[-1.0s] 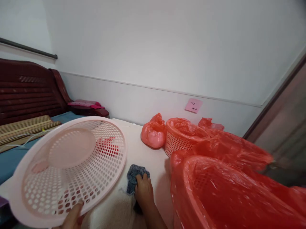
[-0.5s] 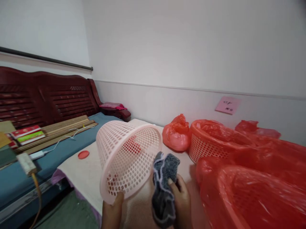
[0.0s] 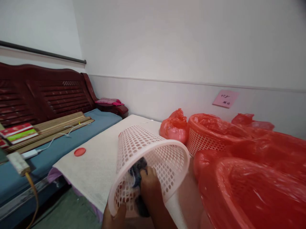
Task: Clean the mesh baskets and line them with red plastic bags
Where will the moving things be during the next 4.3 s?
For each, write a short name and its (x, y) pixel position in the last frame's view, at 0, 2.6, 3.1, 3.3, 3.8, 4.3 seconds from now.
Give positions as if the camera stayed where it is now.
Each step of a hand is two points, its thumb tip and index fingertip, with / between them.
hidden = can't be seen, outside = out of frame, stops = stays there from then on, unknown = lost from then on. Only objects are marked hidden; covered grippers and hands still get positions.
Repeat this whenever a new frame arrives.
pale pink mesh basket: (146, 169) (152, 184) (161, 185) (155, 183) (152, 181) (154, 177)
left hand: (123, 196)/(119, 180) (116, 202)/(115, 184) (134, 222)/(129, 193) (125, 207)/(123, 187) (126, 201)/(118, 180) (131, 208)/(132, 200)
right hand: (143, 178)/(138, 176) (131, 176)/(134, 169) unknown

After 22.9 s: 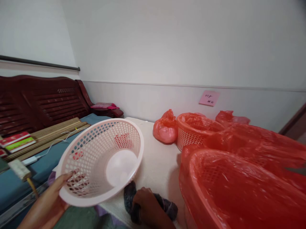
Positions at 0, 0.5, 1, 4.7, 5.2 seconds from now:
pale pink mesh basket: (104, 162) (134, 156) (133, 149) hidden (131, 189)
dark blue-gray cloth: (146, 204) (147, 208) (142, 204) hidden (165, 199)
crumpled red plastic bag: (123, 141) (123, 141) (123, 141) hidden (95, 128)
left hand: (78, 174)/(84, 167) (110, 159)/(115, 158) (110, 156)/(116, 154) unknown
right hand: (140, 213)/(134, 210) (134, 215)/(131, 203) (132, 215)/(128, 199) unknown

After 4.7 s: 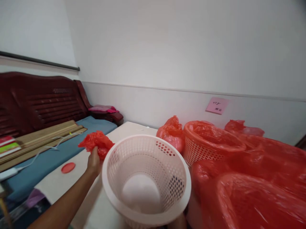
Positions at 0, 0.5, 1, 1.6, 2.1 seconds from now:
crumpled red plastic bag: hidden (78, 144) (149, 202) (127, 194) outside

